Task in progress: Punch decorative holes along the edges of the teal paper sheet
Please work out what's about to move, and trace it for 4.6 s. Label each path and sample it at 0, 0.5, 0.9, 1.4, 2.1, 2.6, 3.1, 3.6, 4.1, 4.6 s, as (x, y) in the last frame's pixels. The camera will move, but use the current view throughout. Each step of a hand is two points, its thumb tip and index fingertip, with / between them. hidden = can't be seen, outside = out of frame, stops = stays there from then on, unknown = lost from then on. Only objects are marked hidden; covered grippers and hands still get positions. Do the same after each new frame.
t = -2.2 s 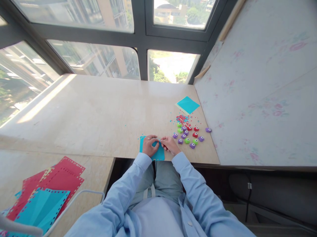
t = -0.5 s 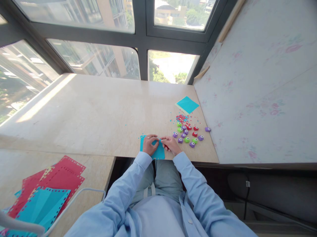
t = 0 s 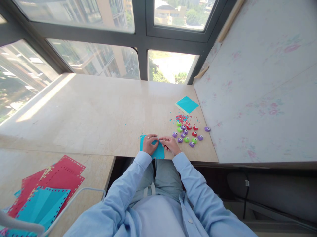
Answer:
red craft punch: (165, 145) (165, 146) (164, 145) (164, 146) (164, 146) (170, 141) (172, 134) (169, 148) (178, 152) (190, 162)
right hand: (160, 141)/(159, 140) (159, 140)/(160, 141) (159, 139)/(161, 142) (160, 140)/(160, 142) (160, 138)/(161, 141) (166, 134)/(168, 136) (170, 126)/(175, 119) (170, 140)/(170, 141) (180, 150)/(180, 149) (186, 164)/(188, 152)

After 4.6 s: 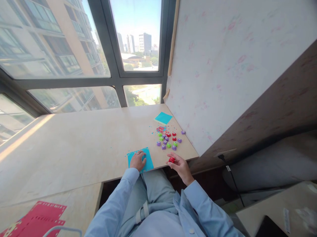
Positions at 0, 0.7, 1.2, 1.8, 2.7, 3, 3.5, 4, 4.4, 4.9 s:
red craft punch: (172, 160) (172, 156) (164, 150) (158, 145) hidden hidden hidden hidden (158, 143) (158, 143)
left hand: (144, 158)/(146, 155) (174, 153)/(171, 154) (165, 149)/(162, 146) (158, 146)/(157, 141) (169, 146)/(164, 137) (168, 144)/(165, 137) (168, 143)/(165, 138) (167, 140)/(165, 135) (152, 152)/(146, 146) (149, 155)/(144, 147)
right hand: (169, 162)/(170, 153) (171, 157)/(168, 149) (168, 154)/(167, 144) (176, 143)/(179, 134) (170, 140)/(169, 135) (173, 139)/(172, 137) (173, 138)/(173, 135) (173, 138)/(172, 135) (173, 138)/(174, 135) (178, 140)/(177, 138)

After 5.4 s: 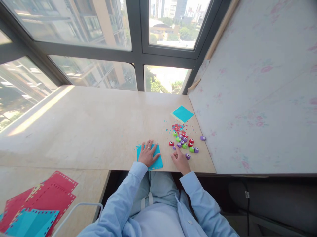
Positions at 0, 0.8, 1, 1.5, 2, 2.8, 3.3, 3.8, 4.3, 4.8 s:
purple craft punch: (174, 149) (171, 150) (168, 150) (167, 152) (166, 153) (162, 146) (162, 146) (162, 148) stops
right hand: (173, 155)/(173, 145) (170, 153)/(170, 146) (168, 153)/(167, 148) (165, 153)/(167, 150) (168, 156)/(164, 150) (163, 147)/(162, 144) (163, 147)/(161, 143) (162, 149)/(161, 146) (160, 148)/(159, 145) (160, 148)/(159, 146)

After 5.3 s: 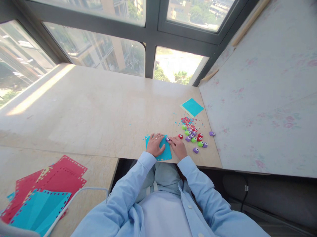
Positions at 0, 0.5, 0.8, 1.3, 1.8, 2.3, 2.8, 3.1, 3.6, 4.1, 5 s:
purple craft punch: (168, 140) (168, 138) (167, 138) (168, 138) (168, 138) (168, 138) (168, 138) (171, 139) (175, 144) (166, 148) (139, 144)
left hand: (164, 145)/(165, 137) (164, 145)/(166, 136) (164, 144)/(165, 135) (159, 140)/(160, 137) (159, 140)/(161, 139) (160, 140)/(161, 140) (160, 140)/(161, 141) (159, 140)/(161, 140) (161, 142)/(162, 141) (164, 143)/(164, 144) (141, 144)/(140, 141)
right hand: (169, 140)/(168, 138) (169, 139)/(167, 137) (171, 136)/(172, 137) (167, 137)/(172, 139) (166, 137)/(172, 140) (167, 139)/(170, 140) (170, 133)/(172, 136) (170, 141)/(169, 138) (175, 145)/(175, 143) (167, 151)/(166, 145) (161, 163)/(158, 154)

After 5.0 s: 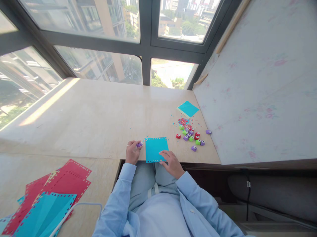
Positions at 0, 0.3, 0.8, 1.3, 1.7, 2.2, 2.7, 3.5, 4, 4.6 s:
purple craft punch: (140, 145) (139, 146) (142, 144) (143, 143) (143, 144) (144, 144) stops
right hand: (161, 162)/(158, 154) (158, 165)/(153, 155) (160, 160)/(155, 156) (160, 161)/(156, 156) (161, 162)/(157, 157) (160, 162)/(157, 158) (157, 164)/(154, 157) (161, 150)/(159, 144) (162, 149)/(159, 143) (167, 144)/(165, 138)

